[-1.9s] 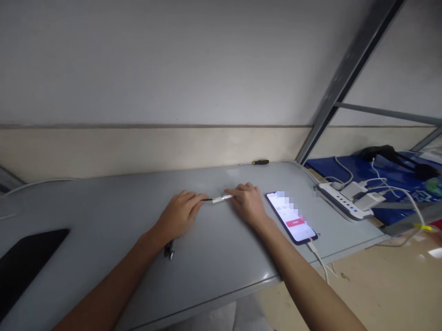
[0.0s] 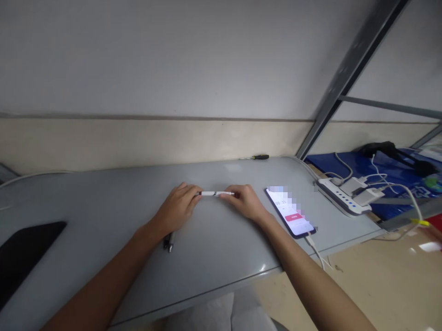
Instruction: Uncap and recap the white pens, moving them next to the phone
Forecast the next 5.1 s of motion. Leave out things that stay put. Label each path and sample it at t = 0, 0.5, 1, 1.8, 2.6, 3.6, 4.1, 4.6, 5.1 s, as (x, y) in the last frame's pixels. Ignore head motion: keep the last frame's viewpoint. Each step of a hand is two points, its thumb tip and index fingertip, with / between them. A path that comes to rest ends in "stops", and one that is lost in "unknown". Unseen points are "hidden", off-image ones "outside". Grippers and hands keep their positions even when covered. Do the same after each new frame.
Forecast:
white pen with grey grip: (209, 193) (209, 192) (209, 192) (210, 195) (255, 191) (253, 194) (254, 196) (264, 197) hidden
left hand: (201, 196)/(203, 198) (200, 194)/(203, 197) (201, 194)/(202, 198) (201, 195)/(202, 200) (199, 191)/(200, 195) (183, 195)/(180, 193) (182, 193)/(179, 190) (183, 198)/(182, 200) (183, 196)/(182, 198)
right hand: (221, 195)/(224, 201) (222, 192)/(223, 191) (223, 191)/(225, 198) (223, 192)/(222, 197) (252, 167)/(247, 166) (250, 168)/(251, 167) (252, 167)/(252, 170) (255, 179)/(251, 179) (256, 193)/(257, 196)

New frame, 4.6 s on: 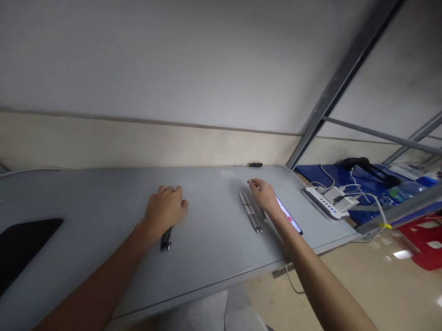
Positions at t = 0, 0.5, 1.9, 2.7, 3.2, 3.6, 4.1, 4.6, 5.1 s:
white pen with grey grip: (258, 201) hidden (249, 208) stops
white pen with grey grip: (169, 240) (169, 240) (169, 240) (211, 215) (217, 203) (216, 186) (210, 176) (210, 122) (210, 110)
left hand: (182, 199)/(181, 201) (183, 198)/(181, 199) (184, 240)/(186, 236) unknown
right hand: (251, 184)/(247, 185) (251, 197)/(251, 200) unknown

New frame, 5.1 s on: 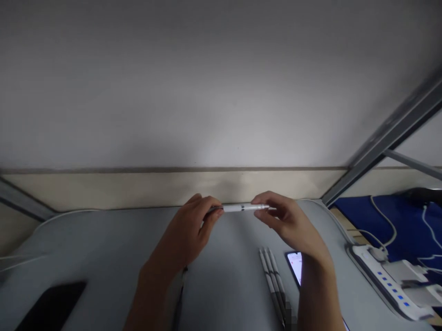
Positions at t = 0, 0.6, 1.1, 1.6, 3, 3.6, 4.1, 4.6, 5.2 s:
left hand: (220, 210)/(220, 214) (219, 206)/(221, 214) (222, 209)/(223, 213) (219, 210)/(231, 201) (220, 208)/(223, 211) (219, 208)/(224, 208) (218, 209)/(225, 208) (217, 209)/(224, 205) (215, 208)/(219, 208)
right hand: (253, 210)/(251, 207) (249, 205)/(246, 209) (248, 208)/(246, 205) (254, 208)/(254, 206) (245, 211)/(239, 204) (257, 202)/(257, 217) (250, 210)/(250, 204) (249, 210)/(251, 202) (249, 206)/(248, 213)

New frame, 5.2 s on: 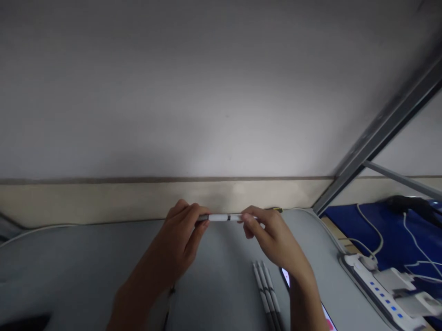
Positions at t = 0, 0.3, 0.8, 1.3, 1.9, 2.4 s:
white pen with grey grip: (220, 218) (218, 218) (216, 219) (241, 212) (253, 227) (252, 223)
left hand: (205, 222)/(210, 221) (205, 218)/(206, 228) (203, 216)/(201, 230) (232, 221)/(233, 227) (181, 268)/(180, 265) (172, 292)/(161, 278)
right hand: (240, 219)/(240, 226) (240, 217)/(237, 222) (238, 216)/(236, 231) (254, 192)/(245, 192) (263, 188)/(258, 189) (259, 187)/(256, 195)

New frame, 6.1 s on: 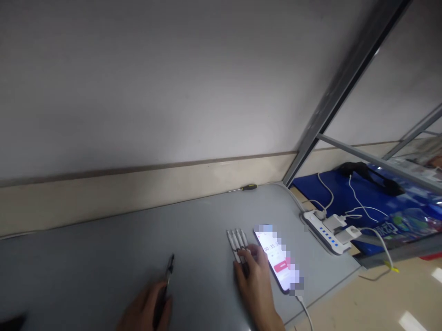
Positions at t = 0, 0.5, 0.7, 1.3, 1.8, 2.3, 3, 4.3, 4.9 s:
black and clear pen: hidden hidden (185, 273) (206, 278) (210, 279) (208, 250) (205, 244) (203, 245) (202, 242)
right hand: (241, 261)/(238, 255) (233, 265)/(230, 256) (218, 278)/(214, 254) (223, 270)/(225, 297) (227, 276)/(228, 284) (219, 251)/(218, 251) (215, 242)/(218, 243) (216, 243)/(216, 240) (221, 237)/(218, 237)

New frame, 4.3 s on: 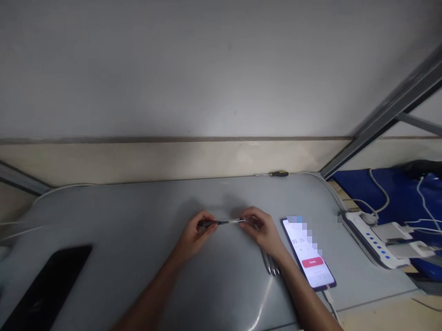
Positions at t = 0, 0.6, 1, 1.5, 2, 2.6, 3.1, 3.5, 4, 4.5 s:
right hand: (241, 223)/(240, 220) (247, 218)/(243, 217) (255, 212)/(249, 210) (246, 219)/(239, 217) (240, 223)/(238, 226) (238, 228)/(241, 226) (237, 229)/(238, 226) (237, 229)/(238, 222) (236, 229)/(236, 225) (236, 227)/(237, 238)

